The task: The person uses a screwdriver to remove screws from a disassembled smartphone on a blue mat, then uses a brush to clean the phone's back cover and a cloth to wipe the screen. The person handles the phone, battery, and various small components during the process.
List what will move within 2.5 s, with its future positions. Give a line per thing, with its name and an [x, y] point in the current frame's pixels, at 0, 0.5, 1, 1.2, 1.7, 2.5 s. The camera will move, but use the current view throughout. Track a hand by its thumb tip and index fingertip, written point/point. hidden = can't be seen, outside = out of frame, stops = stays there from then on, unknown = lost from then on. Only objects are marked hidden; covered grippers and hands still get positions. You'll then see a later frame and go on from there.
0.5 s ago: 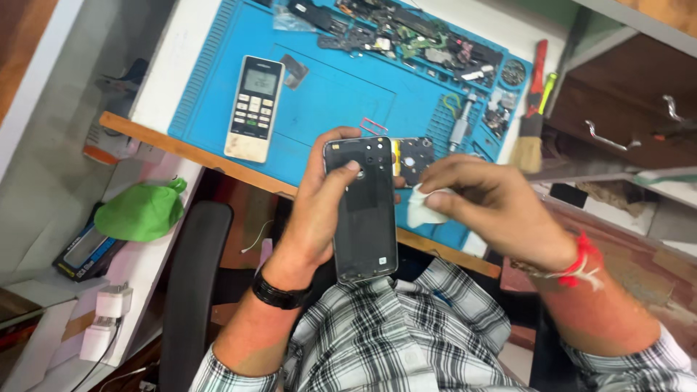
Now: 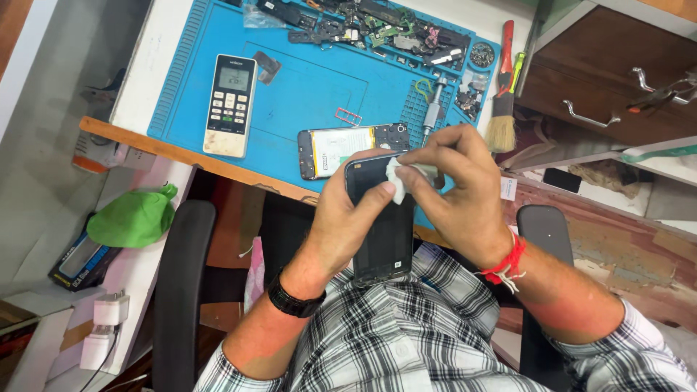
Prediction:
silver precision screwdriver: [433, 109] [430, 111] [477, 174] [438, 187] [430, 190] [437, 195]
right hand: [404, 175]/[406, 159] [416, 120]/[442, 82] [442, 175]/[438, 159] [414, 189]/[416, 167] [406, 187]/[408, 170] [411, 185]/[415, 171]

